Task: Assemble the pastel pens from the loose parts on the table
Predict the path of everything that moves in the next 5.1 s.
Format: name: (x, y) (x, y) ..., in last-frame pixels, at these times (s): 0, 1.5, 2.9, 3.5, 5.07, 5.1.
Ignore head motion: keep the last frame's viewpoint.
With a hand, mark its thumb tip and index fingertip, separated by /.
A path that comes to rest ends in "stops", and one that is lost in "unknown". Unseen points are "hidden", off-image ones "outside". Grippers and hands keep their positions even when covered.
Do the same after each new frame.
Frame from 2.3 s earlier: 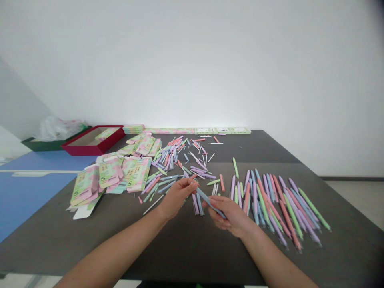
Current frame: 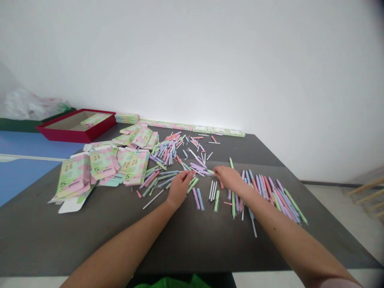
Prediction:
green pen barrel: hidden (216, 179) (231, 179) (224, 184) (216, 186) (216, 186)
green pen upper barrel: (193, 185) (202, 175) (194, 180) (192, 196) (203, 199) (203, 199)
left hand: (193, 175)/(196, 173) (199, 178)/(202, 183) (193, 189)/(191, 179) (190, 202)/(187, 192) (187, 186)/(187, 185) (185, 190)/(185, 188)
right hand: (215, 175)/(214, 176) (216, 178)/(217, 178) (226, 173)/(223, 172) (218, 178)/(215, 178) (211, 186)/(209, 182) (212, 187)/(209, 181)

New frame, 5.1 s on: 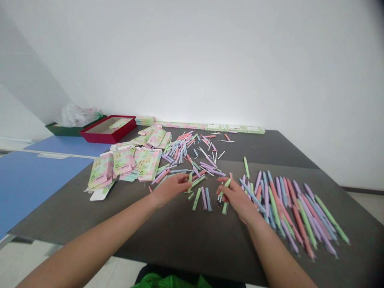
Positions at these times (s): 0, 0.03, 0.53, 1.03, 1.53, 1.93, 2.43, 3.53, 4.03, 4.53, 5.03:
green pen barrel: (226, 186) (226, 187) (225, 186) (225, 187) (208, 183) stops
green pen lower barrel: (190, 182) (190, 185) (184, 181) (178, 177) (173, 173) (169, 173) (170, 178) (201, 188) (191, 176) (187, 177) (188, 181)
small green pen tip: (191, 195) (191, 195) (191, 195) (191, 195) (191, 195) (190, 198) (190, 186) (207, 189) (206, 188) stops
left hand: (193, 184)/(194, 183) (192, 188)/(192, 187) (184, 193)/(182, 192) (198, 198)/(194, 205) (177, 177)/(180, 176) (174, 177)/(176, 176) (177, 180)/(181, 182) (209, 197)/(210, 193) (201, 185)/(199, 187) (199, 184)/(197, 184) (200, 186)/(197, 185)
right hand: (219, 186)/(217, 181) (220, 187)/(217, 181) (219, 185)/(218, 182) (218, 188)/(218, 183) (204, 194)/(202, 195) (196, 198)/(194, 201) (196, 188)/(196, 191) (208, 196)/(207, 200) (209, 191)/(208, 194) (209, 192)/(208, 190) (210, 191)/(209, 189)

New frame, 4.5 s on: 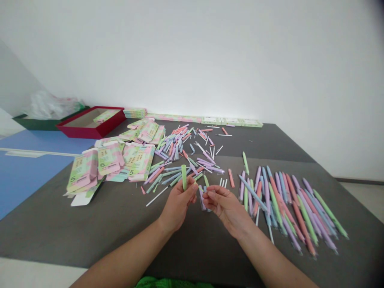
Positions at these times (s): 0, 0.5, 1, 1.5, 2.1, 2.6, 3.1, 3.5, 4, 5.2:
green pen lower barrel: (184, 178) (185, 181) (184, 180) (194, 188) (198, 180) (206, 185) (214, 195) (214, 195) (212, 193) (241, 174)
left hand: (198, 185)/(194, 185) (199, 187)/(195, 185) (199, 187)/(195, 186) (203, 191)/(203, 190) (199, 187)/(205, 191) (205, 192)/(212, 191) (214, 203)/(220, 199) (215, 203)/(222, 202) (214, 200)/(220, 197) (192, 160)/(192, 162)
right hand: (209, 193)/(208, 191) (210, 193)/(208, 189) (210, 192)/(208, 189) (209, 192)/(206, 189) (210, 190)/(203, 193) (221, 185)/(217, 182) (227, 186)/(221, 182) (219, 191)/(212, 189) (213, 198)/(209, 183) (239, 176)/(233, 174)

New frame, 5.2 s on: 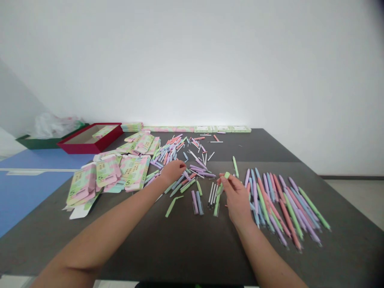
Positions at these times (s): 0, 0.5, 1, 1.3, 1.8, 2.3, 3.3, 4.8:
green pen lower barrel: (226, 177) (225, 176) (217, 179) (210, 182) (211, 184) (210, 184) (216, 185) (211, 184)
white pen refill: hidden hidden (207, 158) (206, 173) (207, 174) (206, 175) (211, 175) (202, 176)
right hand: (224, 178)/(219, 177) (222, 177)/(217, 179) (215, 182)/(212, 185) (209, 186)/(206, 188) (209, 185)/(205, 186) (208, 186)/(205, 188) (213, 184)/(206, 183) (212, 185)/(206, 184)

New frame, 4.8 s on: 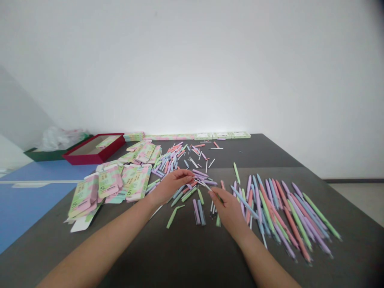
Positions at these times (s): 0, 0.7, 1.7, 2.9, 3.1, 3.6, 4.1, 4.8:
green pen upper barrel: (172, 218) (172, 218) (172, 218) (178, 183) (178, 179) (186, 183) (200, 187) (199, 190)
green pen lower barrel: (212, 193) (211, 195) hidden hidden hidden hidden (209, 196) (207, 201)
white pen refill: (203, 184) (202, 187) (210, 185) (205, 188) (202, 192) (200, 192) hidden hidden
left hand: (193, 177)/(194, 177) (194, 181)/(196, 181) (199, 183)/(201, 180) (181, 183)/(182, 185) (180, 179)/(182, 181) (191, 184)/(191, 185) (205, 190)/(205, 191) (205, 194)/(208, 197)
right hand: (213, 194)/(208, 193) (210, 196)/(206, 194) (213, 192)/(208, 195) (209, 197)/(205, 201) (206, 199)/(204, 205) (205, 200)/(201, 200) (207, 197)/(207, 185) (203, 204)/(202, 188)

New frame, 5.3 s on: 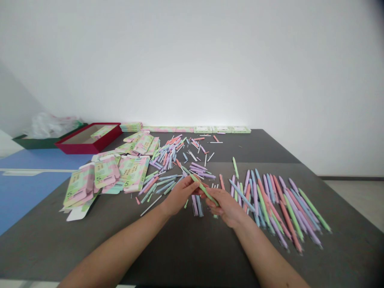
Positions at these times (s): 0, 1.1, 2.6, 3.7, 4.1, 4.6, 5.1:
green pen upper barrel: (198, 182) (196, 182) (197, 183) (211, 188) (256, 190) hidden hidden
green pen lower barrel: (211, 199) (207, 192) (204, 192) (223, 212) (267, 218) hidden hidden
left hand: (201, 181)/(204, 185) (199, 181)/(202, 183) (200, 185)/(204, 188) (205, 189)/(207, 190) (204, 190)/(207, 191) (190, 183)/(193, 183) (183, 183)/(187, 183)
right hand: (206, 188)/(201, 198) (207, 189)/(203, 195) (202, 193)/(204, 200) (220, 201)/(214, 198) (259, 196)/(263, 193) (250, 189)/(249, 189) (207, 200)/(209, 193)

